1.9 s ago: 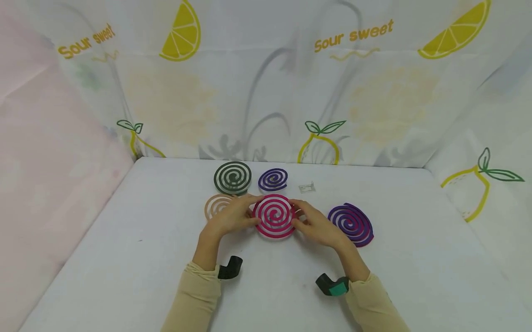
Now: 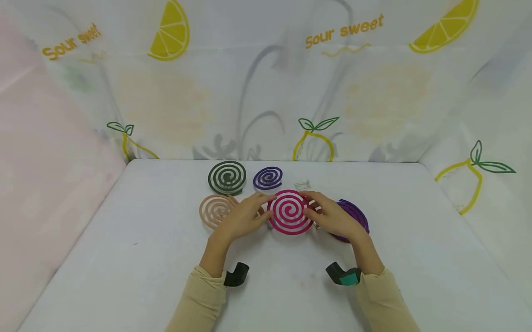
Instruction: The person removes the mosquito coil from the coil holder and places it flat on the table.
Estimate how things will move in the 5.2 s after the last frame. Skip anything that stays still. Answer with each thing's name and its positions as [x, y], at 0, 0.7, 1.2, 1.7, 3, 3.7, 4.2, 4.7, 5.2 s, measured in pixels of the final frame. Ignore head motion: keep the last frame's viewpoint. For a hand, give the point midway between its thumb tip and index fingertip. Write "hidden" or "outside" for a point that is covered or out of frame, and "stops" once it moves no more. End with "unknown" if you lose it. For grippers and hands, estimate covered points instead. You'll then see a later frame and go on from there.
pink mosquito coil: [290, 212] [296, 213] [302, 213] [305, 213] [319, 214] [328, 215] [333, 214] [338, 215] [342, 215]
left hand: [271, 207] [275, 207] [280, 209] [283, 210] [296, 211] [305, 212] [311, 212] [316, 213] [320, 214]
right hand: [297, 203] [300, 204] [306, 203] [310, 201] [323, 199] [330, 199] [336, 198] [341, 199] [344, 199]

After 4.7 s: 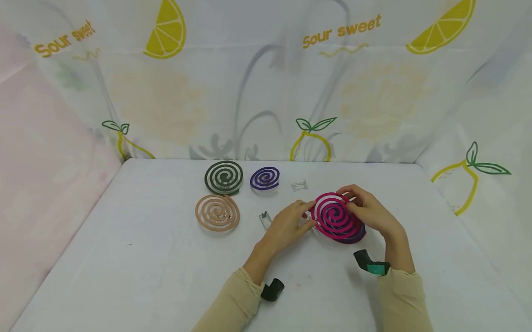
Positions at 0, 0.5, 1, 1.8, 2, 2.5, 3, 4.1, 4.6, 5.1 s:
left hand: [312, 213] [317, 214] [321, 215] stops
right hand: [338, 199] [341, 200] [346, 200] stops

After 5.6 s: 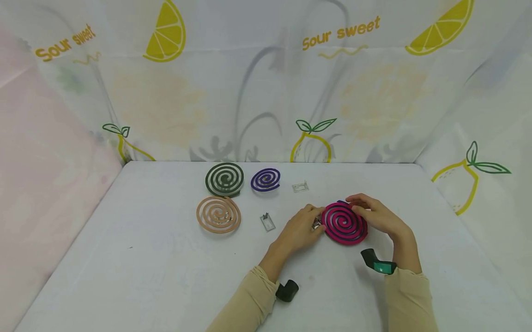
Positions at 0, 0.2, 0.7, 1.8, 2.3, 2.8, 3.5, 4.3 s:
left hand: [322, 218] [322, 218] [318, 212] [262, 183] [252, 185] stops
right hand: [345, 204] [346, 203] [344, 198] [317, 190] [303, 192] [291, 189] [277, 177] [274, 178]

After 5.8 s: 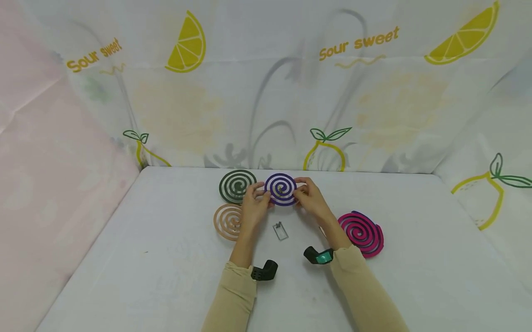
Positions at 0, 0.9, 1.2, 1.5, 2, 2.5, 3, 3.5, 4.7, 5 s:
small purple mosquito coil: [281, 189] [286, 195] [289, 196] [290, 197] [295, 199] [298, 201] [303, 205] [307, 205] [314, 208] [318, 209]
left hand: [262, 188] [268, 189] [272, 191] [274, 192] [278, 194] [282, 195] [287, 197] [291, 198] [297, 200] [298, 201]
right hand: [290, 186] [295, 191] [297, 192] [299, 193] [302, 194] [305, 195] [310, 194] [314, 194] [320, 195] [323, 196]

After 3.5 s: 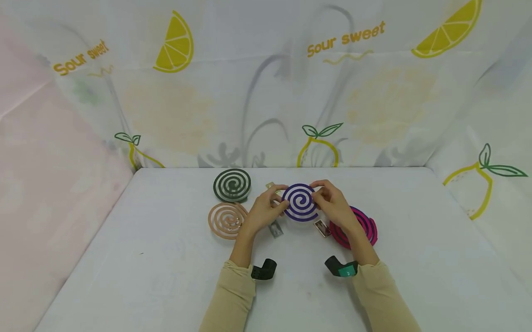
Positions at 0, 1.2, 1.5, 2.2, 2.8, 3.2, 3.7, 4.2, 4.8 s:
small purple mosquito coil: [300, 202] [307, 204] [311, 205] [315, 206] [319, 208] [324, 210] [329, 211] [331, 211] [336, 212]
left hand: [285, 195] [290, 197] [291, 198] [297, 201] [302, 204] [306, 207] [311, 208] [313, 208] [317, 209]
right hand: [307, 191] [313, 192] [316, 193] [320, 194] [323, 195] [328, 196] [332, 198] [335, 197] [339, 198]

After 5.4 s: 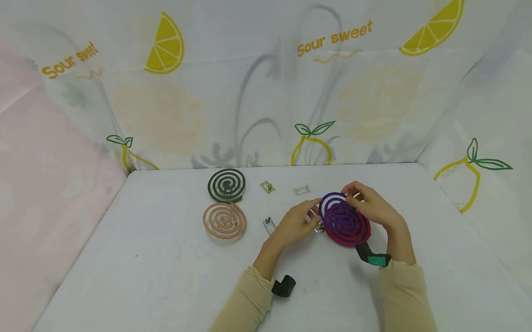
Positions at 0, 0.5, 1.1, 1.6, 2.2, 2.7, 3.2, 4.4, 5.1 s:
small purple mosquito coil: [338, 211] [343, 216] [345, 219] [346, 221] stops
left hand: [317, 209] [320, 214] [323, 219] [324, 221] [324, 221] [324, 221] [323, 220] [323, 218] [312, 209]
right hand: [340, 196] [344, 199] [344, 203] [345, 205] [345, 207] [344, 207] [344, 207] [345, 203] [325, 196]

